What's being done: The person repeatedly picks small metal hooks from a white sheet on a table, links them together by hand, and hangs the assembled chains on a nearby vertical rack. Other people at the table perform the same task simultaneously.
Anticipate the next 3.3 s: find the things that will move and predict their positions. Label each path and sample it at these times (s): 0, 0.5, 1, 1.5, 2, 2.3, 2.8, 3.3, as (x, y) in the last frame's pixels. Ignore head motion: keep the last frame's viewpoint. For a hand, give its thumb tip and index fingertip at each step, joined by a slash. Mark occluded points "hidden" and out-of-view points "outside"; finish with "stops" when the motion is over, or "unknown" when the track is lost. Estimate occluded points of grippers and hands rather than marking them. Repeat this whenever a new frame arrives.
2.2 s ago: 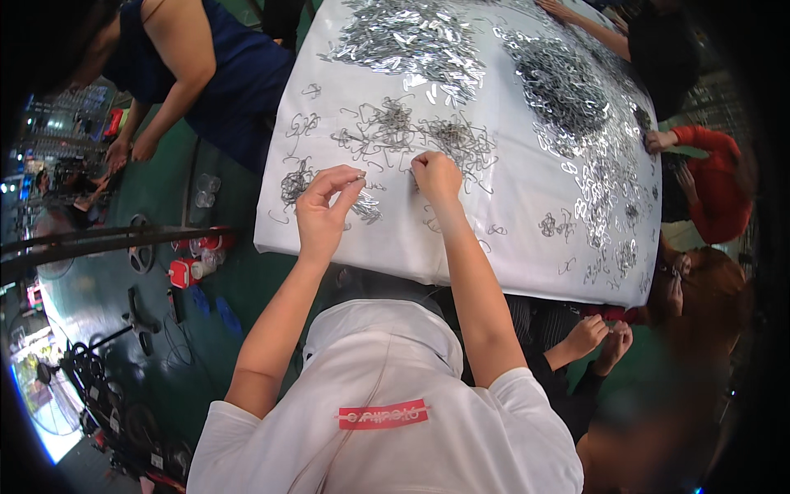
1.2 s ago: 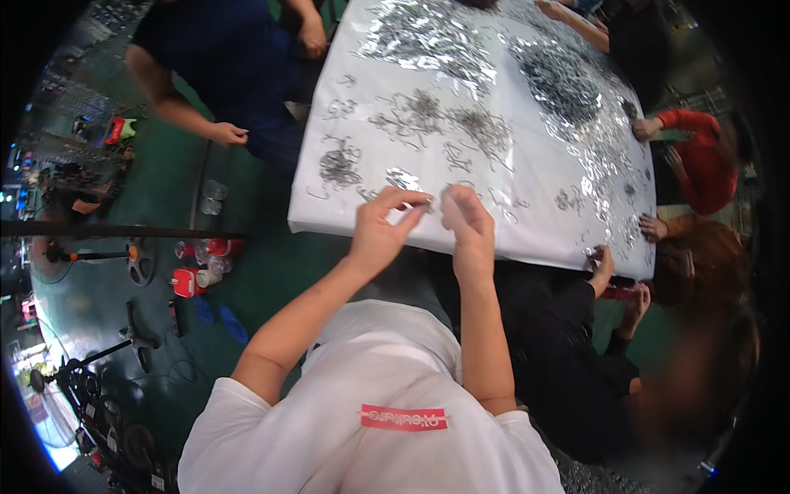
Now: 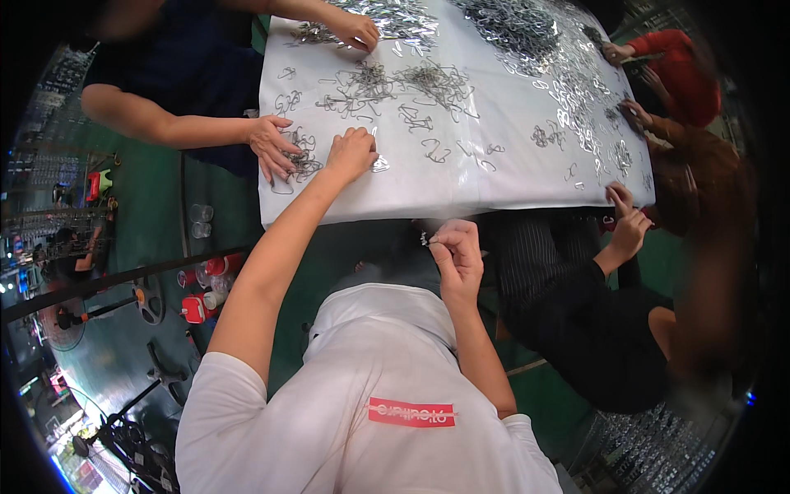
chain of linked metal hooks and plates: (426, 240) (411, 264) (408, 263) (396, 256) (406, 246) (399, 242) (399, 246) (403, 253)
small flat metal plate: hidden (369, 124) (393, 148) (404, 241) hidden hidden hidden hidden
small wire hook: (467, 151) (467, 151) (467, 151) (467, 151) (467, 151) (467, 151) (447, 182) (404, 257)
left hand: (371, 155)/(370, 151) (374, 136)/(368, 127) (389, 152)/(390, 147) (398, 244)/(403, 235) (395, 251)/(401, 243) stops
right hand: (432, 244)/(434, 241) (416, 269)/(419, 267) (407, 268)/(409, 265) (401, 260)/(404, 257) (400, 258)/(404, 252) (451, 186)/(452, 184) (445, 176)/(447, 175) (411, 252)/(413, 251)

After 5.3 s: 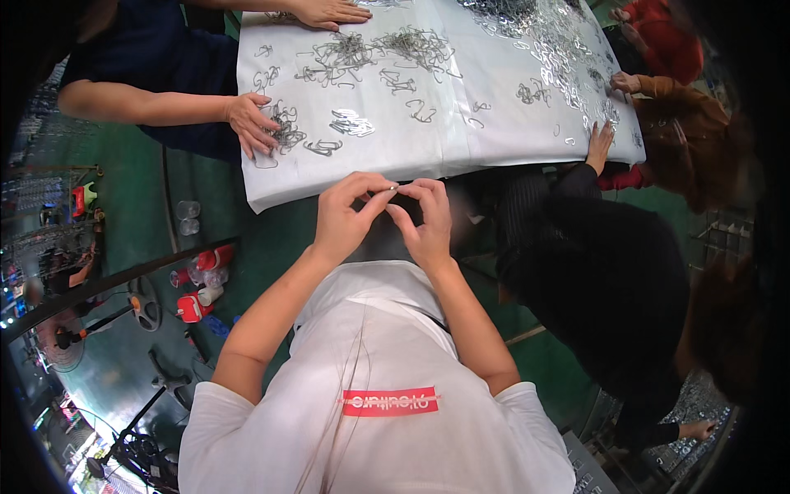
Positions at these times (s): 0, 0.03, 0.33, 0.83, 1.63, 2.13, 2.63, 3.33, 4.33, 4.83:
chain of linked metal hooks and plates: (394, 190) (394, 189) (386, 182) (390, 196) (391, 203) (392, 209) (400, 185) (399, 196) (408, 183) (394, 188)
small wire hook: (423, 116) (423, 116) (422, 113) (425, 113) (400, 195) hidden hidden hidden hidden hidden
left hand: (387, 191)/(389, 183) (386, 194)/(388, 185) (379, 196)/(381, 185) (385, 203)/(386, 193) (379, 208)/(383, 195) (360, 174)/(359, 161) (338, 112)/(336, 106) (342, 108)/(345, 103) (395, 188)/(397, 180) (389, 195)/(391, 185)
right hand: (397, 199)/(405, 189) (400, 200)/(408, 189) (428, 113)/(428, 109) (424, 108)/(427, 109) (399, 200)/(417, 187) (405, 208)/(427, 203) (403, 198)/(419, 193) (400, 200)/(414, 195) (438, 147)/(440, 143) (429, 124)/(432, 122)

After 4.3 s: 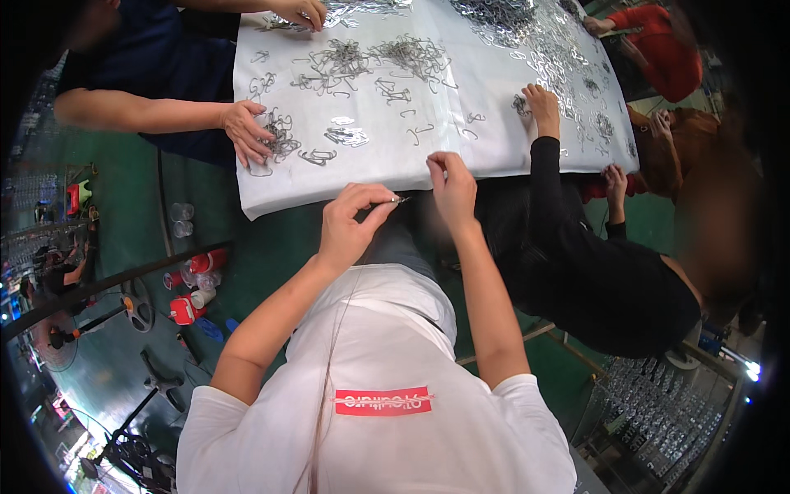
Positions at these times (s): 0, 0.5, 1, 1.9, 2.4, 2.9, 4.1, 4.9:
chain of linked metal hooks and plates: (401, 200) (387, 205) (405, 206) (392, 201) (392, 196) (397, 197) (386, 186) (379, 192)
small wire hook: (425, 128) (423, 136) (410, 203) hidden hidden hidden hidden hidden
small flat metal plate: hidden hidden hidden (349, 131) (394, 153) (397, 189) hidden hidden
left hand: (388, 206)/(391, 197) (383, 212)/(384, 202) (395, 213)/(399, 203) (352, 134)/(348, 129) (387, 161)/(390, 153) (390, 194)/(392, 186) (379, 201)/(381, 188) (373, 202)/(375, 192)
right hand: (431, 163)/(434, 158) (424, 138)/(427, 136) (416, 195)/(409, 197) (396, 208)/(399, 205) (396, 200)/(399, 195) (393, 204)/(399, 199) (404, 139)/(405, 123) (403, 117)/(401, 122)

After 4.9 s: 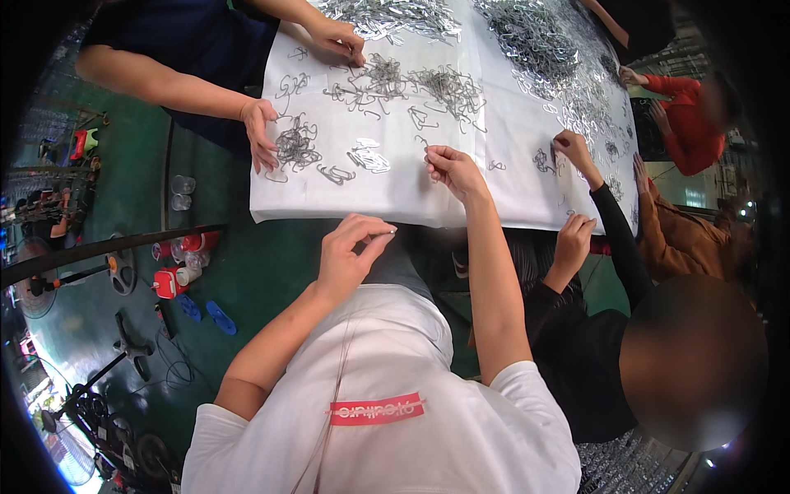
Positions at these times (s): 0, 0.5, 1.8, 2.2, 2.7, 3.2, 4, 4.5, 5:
chain of linked metal hooks and plates: (394, 230) (404, 241) (394, 237) (392, 245) (386, 248) (395, 244) (389, 235) (396, 244) (384, 249)
small wire hook: (426, 151) (416, 232) hidden hidden hidden hidden hidden hidden hidden
small flat metal plate: hidden hidden (362, 135) (373, 152) (394, 210) (402, 236) hidden hidden hidden
small wire hook: hidden hidden hidden hidden hidden hidden (433, 141) (405, 247) hidden
left hand: (386, 238)/(390, 229) (393, 245)/(399, 235) (362, 138)/(358, 134) (371, 156)/(368, 154) (391, 218)/(395, 207) (395, 242)/(399, 234) (388, 251)/(392, 239) (383, 247)/(392, 238) (383, 249)/(390, 231)
right hand: (428, 152)/(425, 155) (416, 238)/(413, 240) (397, 247)/(401, 242) (391, 250)/(394, 245) (389, 252)/(390, 247) (394, 250)/(396, 245) (433, 137)/(437, 135) (412, 243)/(412, 241) (400, 252)/(406, 252)

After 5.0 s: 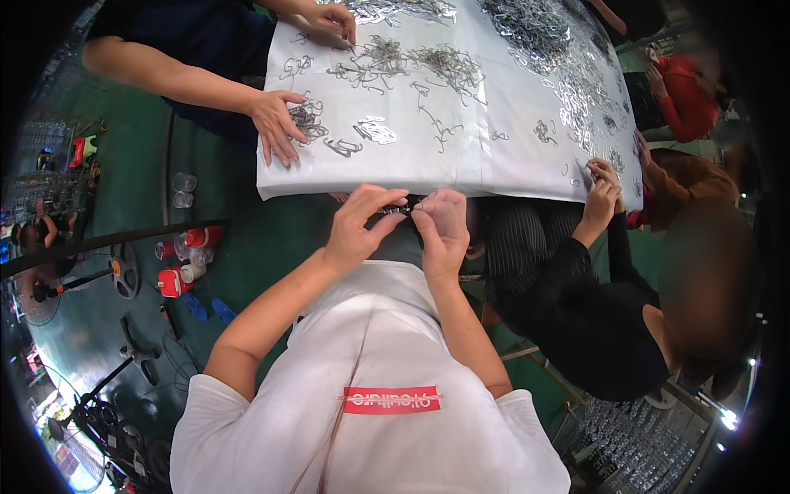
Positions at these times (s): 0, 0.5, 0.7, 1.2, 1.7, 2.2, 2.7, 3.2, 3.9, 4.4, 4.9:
chain of linked metal hooks and plates: (396, 210) (414, 196) (414, 195) (402, 200) (401, 197) (391, 200) (396, 199) (419, 201) (424, 206) (423, 200) (416, 188)
small flat metal plate: hidden (386, 135) (385, 134) (390, 152) (405, 186) hidden hidden hidden hidden hidden hidden
small wire hook: hidden hidden hidden hidden hidden (420, 100) (420, 137) (427, 192) hidden hidden hidden
small flat metal plate: hidden hidden hidden hidden hidden hidden hidden hidden (384, 141) (419, 157) (417, 181)
left hand: (395, 212)/(401, 192) (383, 139)/(383, 133) (383, 135)/(382, 128) (395, 159)/(392, 155) (400, 191)/(400, 184) (388, 206)/(390, 195) (392, 208)/(395, 195) (405, 206)/(411, 194) (384, 144)/(383, 138) (417, 163)/(415, 158) (411, 189)/(412, 180)
right hand: (413, 213)/(419, 211) (412, 207)/(415, 202) (411, 204)/(414, 200) (408, 201)/(414, 197) (400, 205)/(405, 199) (421, 106)/(429, 108) (421, 127)/(417, 134) (427, 201)/(428, 198) (429, 212)/(433, 209) (424, 201)/(428, 200) (416, 200)/(423, 193)

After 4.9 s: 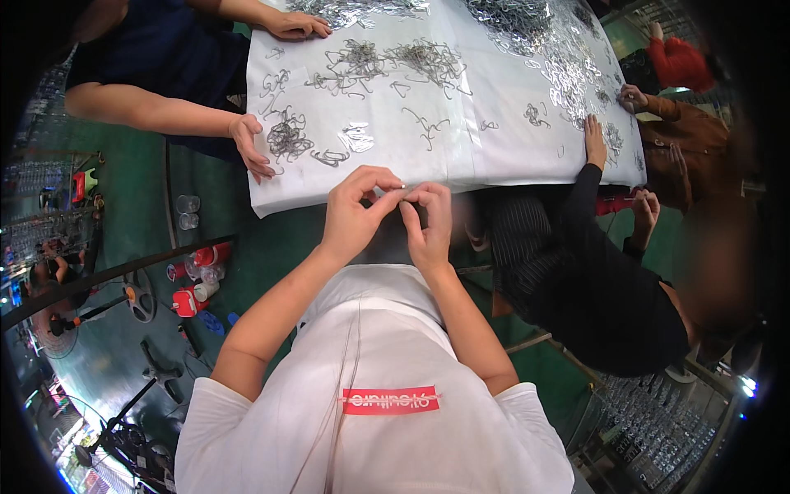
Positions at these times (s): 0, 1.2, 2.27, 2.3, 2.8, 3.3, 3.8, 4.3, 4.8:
chain of linked metal hooks and plates: (404, 193) (394, 199) (386, 201) (385, 200) (383, 199) (388, 198) (387, 208) (379, 211) (386, 218)
small flat metal plate: hidden hidden (367, 130) (367, 130) (380, 138) (391, 187) hidden hidden hidden
small wire hook: hidden hidden hidden hidden hidden hidden (399, 88) (391, 145) (392, 214)
left hand: (397, 194)/(398, 185) (382, 207)/(383, 197) (366, 130)/(361, 126) (366, 130)/(361, 125) (377, 146)/(376, 140) (385, 191)/(385, 186) (376, 214)/(378, 206) (372, 220)/(372, 207) (377, 225)/(378, 209)
right hand: (406, 203)/(411, 196) (404, 194)/(404, 190) (389, 210)/(393, 205) (388, 210)/(392, 204) (386, 202)/(390, 198) (387, 209)/(392, 203) (400, 90)/(405, 92) (395, 143)/(391, 148) (396, 215)/(395, 215)

